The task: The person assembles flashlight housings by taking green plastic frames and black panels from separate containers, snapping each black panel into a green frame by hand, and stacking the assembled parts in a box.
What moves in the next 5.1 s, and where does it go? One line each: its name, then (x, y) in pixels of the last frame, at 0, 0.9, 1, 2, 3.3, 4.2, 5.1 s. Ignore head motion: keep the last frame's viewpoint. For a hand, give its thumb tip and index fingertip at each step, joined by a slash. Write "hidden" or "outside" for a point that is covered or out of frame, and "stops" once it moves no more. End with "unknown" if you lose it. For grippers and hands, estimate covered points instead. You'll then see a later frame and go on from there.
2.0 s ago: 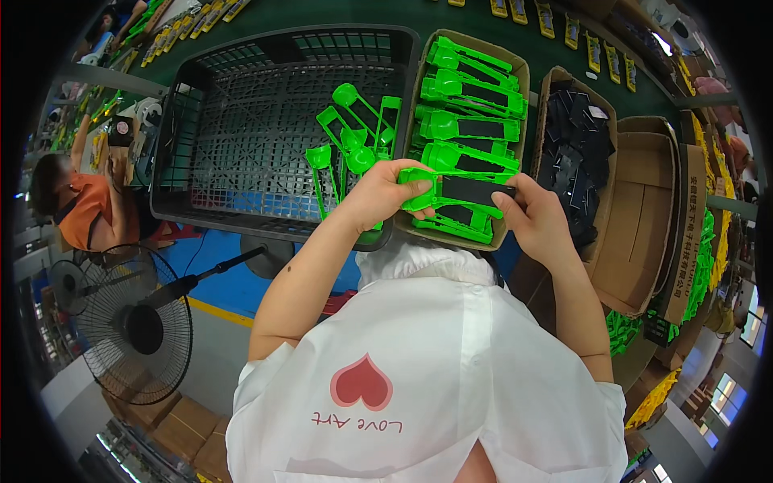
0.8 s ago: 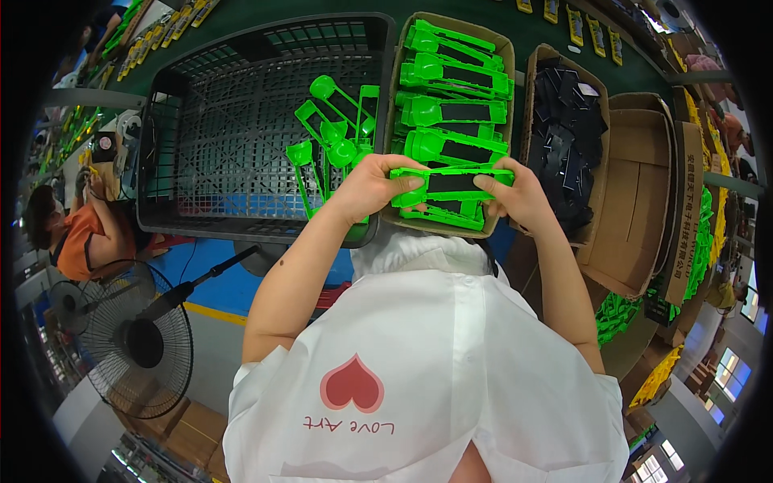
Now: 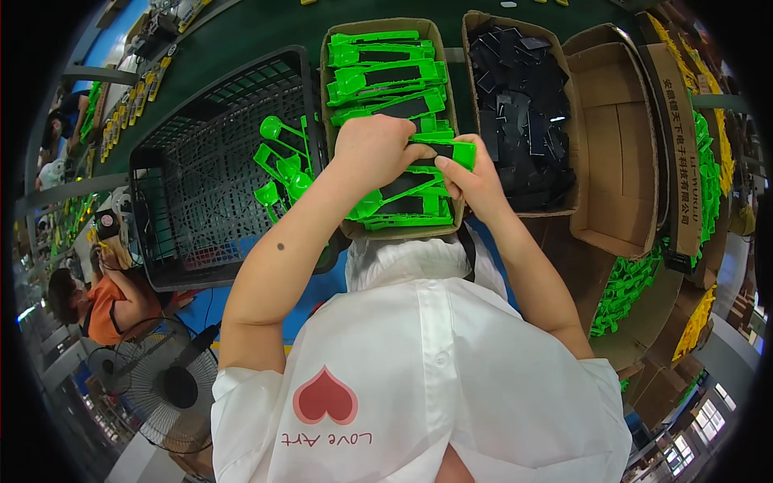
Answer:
green plastic frame: (432, 151) (376, 76) stops
black panel: (442, 151) (385, 72) stops
green plastic frame: (296, 181) (296, 181) (296, 181) (289, 178) (315, 134) (374, 129) (353, 102)
black panel: hidden hidden hidden (550, 148) (487, 119) (449, 138) (415, 122)
left hand: (427, 157)/(397, 153) (393, 129)/(381, 101) (374, 126)/(360, 101) (273, 156)/(275, 158) (320, 158)/(331, 144) (359, 167)/(374, 161) (338, 152)/(360, 145)
right hand: (437, 164)/(450, 151) (537, 148)/(552, 137) (536, 146)/(551, 135) (553, 132)/(551, 129) (507, 120)/(516, 123) (471, 137)/(481, 140) (444, 124)/(457, 129)

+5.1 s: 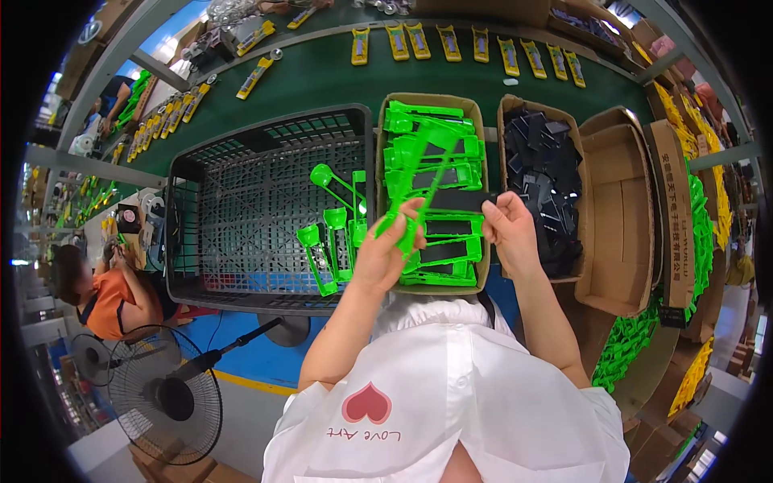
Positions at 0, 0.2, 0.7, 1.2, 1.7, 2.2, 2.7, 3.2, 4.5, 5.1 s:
green plastic frame: (417, 175) (444, 203) (447, 212) (402, 204) (433, 209) (439, 229) (431, 255) (458, 246) (518, 283) (445, 257)
black panel: (461, 200) (456, 231) (457, 244) (467, 233) (455, 223) (453, 231) (458, 239) (462, 246) (511, 280) (478, 269)
left hand: (397, 216)/(414, 213) (431, 231)/(444, 228) (432, 232)/(446, 227) (392, 230)/(397, 217) (406, 213)/(415, 204) (416, 228)/(420, 221) (423, 240)/(427, 231) (439, 250)/(442, 245) (501, 279)/(480, 277) (468, 244)/(457, 208)
right hand: (485, 205)/(494, 210) (465, 234)/(472, 234) (466, 235)/(466, 240) (491, 235)/(493, 243) (486, 216)/(497, 227) (474, 227)/(485, 235) (470, 228)/(491, 228) (484, 243)/(504, 244) (513, 237)/(496, 248) (482, 244)/(489, 235)

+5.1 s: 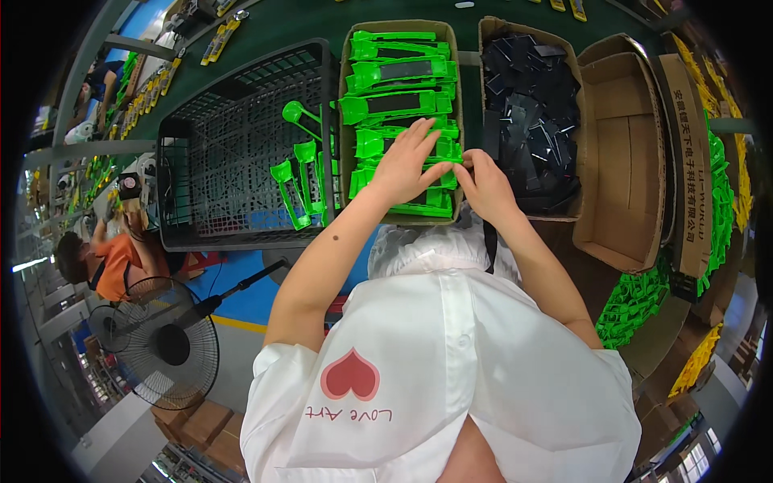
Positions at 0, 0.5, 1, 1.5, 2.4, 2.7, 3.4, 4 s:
black panel: (445, 192) (413, 181) stops
green plastic frame: (333, 130) (333, 130) (318, 134) (273, 128) (366, 122) (368, 129) (378, 125) (398, 151)
black panel: hidden hidden (519, 120) (513, 112) (411, 145) (406, 149) (423, 153) (424, 160)
left hand: (442, 167)/(429, 129) (304, 136)/(293, 124) (329, 177)/(328, 152) (280, 155)/(281, 142) (356, 152)/(378, 144) (351, 155)/(377, 150) (356, 153)/(383, 146) (375, 149)/(384, 142)
right hand: (460, 168)/(470, 159) (462, 173)/(476, 163) (492, 145)/(512, 140) (504, 121)/(504, 125) (433, 150)/(423, 135) (444, 140)/(435, 137) (446, 149)/(443, 157) (445, 160)/(452, 172)

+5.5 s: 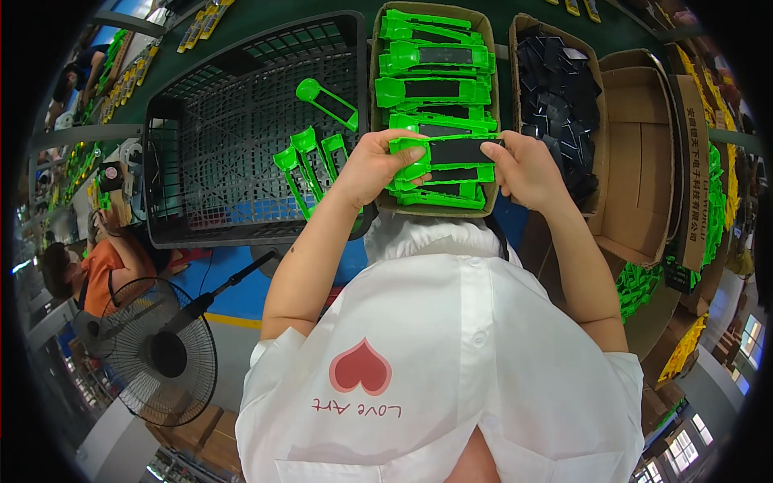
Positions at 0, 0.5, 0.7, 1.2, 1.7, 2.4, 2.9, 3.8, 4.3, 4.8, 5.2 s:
green plastic frame: (444, 153) (456, 159) (467, 157) (489, 156) (451, 32) (432, 28) stops
black panel: (464, 151) (462, 157) (471, 155) (491, 156) (459, 31) (441, 28) stops
green plastic frame: (327, 104) (327, 104) (327, 104) (327, 104) (327, 104) (327, 104) (326, 103) (322, 117) (311, 107) (324, 76) (437, 59)
black panel: hidden hidden hidden hidden hidden hidden hidden (557, 57) (528, 113) (522, 121) (464, 102)
left hand: (421, 150)/(429, 144) (423, 156)/(431, 150) (443, 158)/(442, 151) (469, 160)/(463, 148) (449, 34)/(445, 21) (312, 66)/(306, 57) (351, 137)/(354, 106) (301, 150)/(295, 122) (295, 128)/(287, 113) (332, 129)/(342, 117) (419, 120)/(433, 108)
right hand: (486, 146)/(496, 161) (484, 151)/(503, 153) (491, 155)/(506, 161) (497, 156)/(511, 152) (523, 173)/(528, 162) (529, 183)/(531, 181) (533, 183)/(535, 180) (548, 65)/(560, 63) (527, 122)/(533, 121) (518, 124)/(514, 116) (464, 104)/(459, 102)

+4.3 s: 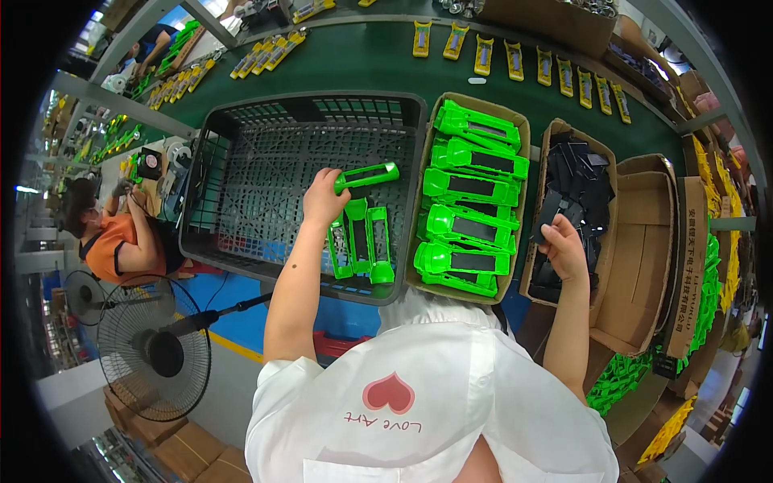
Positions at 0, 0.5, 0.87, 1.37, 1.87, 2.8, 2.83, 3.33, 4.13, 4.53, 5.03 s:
green plastic frame: (365, 178) (396, 168) (488, 183) (485, 186) (470, 233) (470, 243) (470, 241) (465, 239) (475, 241) (479, 239) (478, 231)
black panel: (547, 217) (541, 226) (497, 206) (483, 222) (486, 232) (478, 245) (477, 243) (475, 239) (482, 242) (486, 239) (483, 229)
left hand: (341, 189)/(337, 172) (383, 206)/(393, 197) (460, 219)/(472, 209) (452, 218)/(462, 211) (445, 227)/(451, 221) (443, 243)/(452, 238) (443, 242)/(452, 237) (445, 237)/(453, 231) (452, 244)/(461, 238) (455, 239)/(464, 231) (453, 230)/(460, 221)
right hand: (545, 226)/(551, 225) (537, 229)/(535, 220) (497, 208)/(493, 205) (498, 222)/(493, 225) (508, 234)/(513, 247) (497, 242)/(508, 253) (497, 242)/(507, 252) (496, 240)/(514, 247) (499, 241)/(517, 246) (503, 237)/(520, 241) (501, 225)/(524, 227)

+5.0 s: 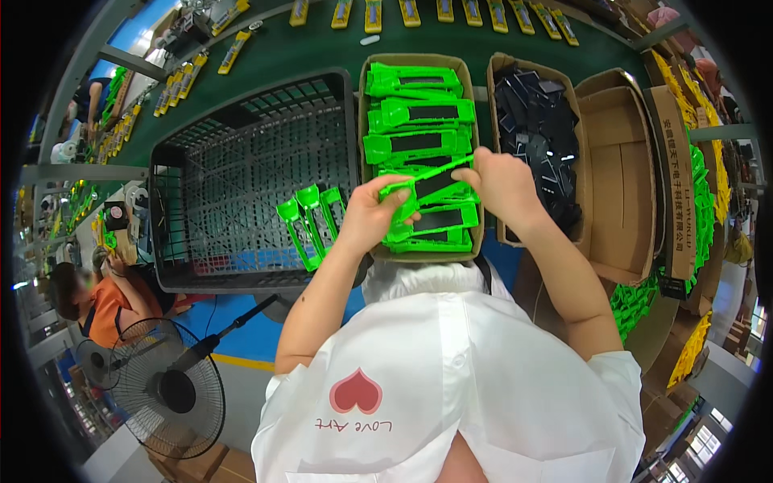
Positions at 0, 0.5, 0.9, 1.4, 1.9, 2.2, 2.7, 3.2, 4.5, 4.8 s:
green plastic frame: (431, 187) (440, 197) (440, 197) (448, 196) (424, 72) stops
black panel: (438, 184) (445, 196) (441, 198) (462, 196) (433, 71) stops
green plastic frame: (316, 219) (316, 219) (316, 219) (316, 219) (316, 219) (316, 219) (316, 219) (313, 167) (311, 179) (274, 175)
left hand: (407, 193)/(413, 181) (412, 203)/(416, 193) (422, 207)/(410, 195) (461, 199)/(443, 193) (425, 73)/(427, 58) (427, 79)/(426, 60) (310, 174)/(301, 170) (303, 176)/(305, 177) (306, 175)/(296, 174) (245, 172)/(263, 168)
right hand: (458, 175)/(485, 172) (467, 189)/(476, 187) (457, 193)/(468, 194) (460, 213)/(474, 183) (503, 240)/(507, 232) (517, 211)/(520, 210) (516, 133)/(526, 113) unknown

